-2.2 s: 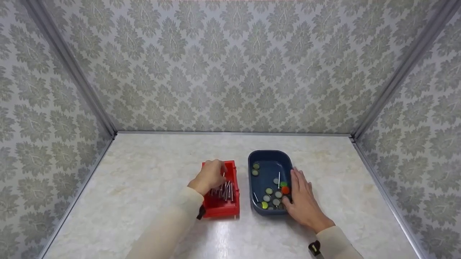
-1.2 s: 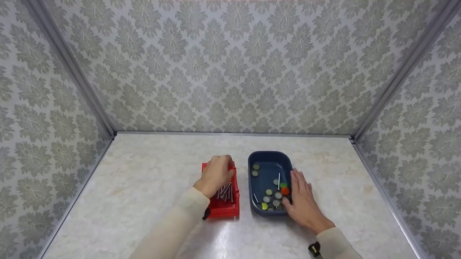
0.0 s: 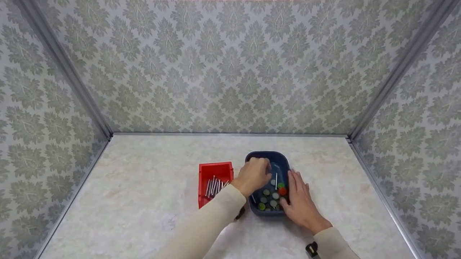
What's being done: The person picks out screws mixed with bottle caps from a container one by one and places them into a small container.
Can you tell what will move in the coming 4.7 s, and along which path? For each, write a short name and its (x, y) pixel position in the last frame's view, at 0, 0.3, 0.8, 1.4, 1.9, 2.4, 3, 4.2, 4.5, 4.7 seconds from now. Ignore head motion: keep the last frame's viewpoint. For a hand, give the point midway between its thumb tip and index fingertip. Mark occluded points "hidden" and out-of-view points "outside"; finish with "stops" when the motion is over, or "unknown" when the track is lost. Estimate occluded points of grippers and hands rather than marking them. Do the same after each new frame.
silver metal screw: (277, 181) (277, 181) hidden hidden hidden hidden (267, 179) (246, 177) (241, 176) (237, 176)
left hand: (266, 170) (272, 173) (276, 175) (275, 179) (273, 180) (270, 176) (264, 178) (242, 175) (237, 174) (233, 174)

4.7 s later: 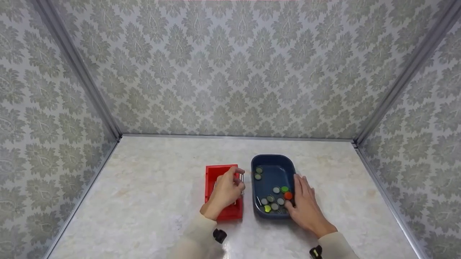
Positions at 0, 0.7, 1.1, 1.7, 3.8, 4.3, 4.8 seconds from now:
silver metal screw: (243, 178) (228, 179) (227, 181) hidden hidden hidden hidden
silver metal screw: (259, 201) (259, 201) (259, 201) (259, 201) hidden (273, 200) (271, 192)
left hand: (240, 176) (226, 178) (225, 179) (227, 174) unknown

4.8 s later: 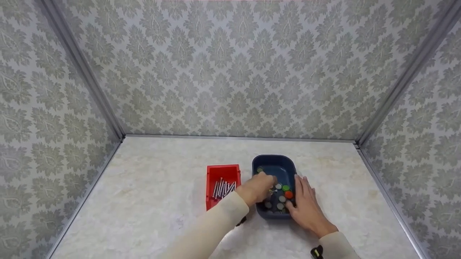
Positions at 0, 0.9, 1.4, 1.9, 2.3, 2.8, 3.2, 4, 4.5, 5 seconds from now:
silver metal screw: (272, 192) (267, 182) (257, 177) (246, 173) (238, 173) (229, 176) (230, 179) hidden hidden hidden
left hand: (268, 189) (265, 181) (256, 175) (245, 173) (234, 173) (227, 175) (228, 178) (227, 177) (226, 176) (219, 178)

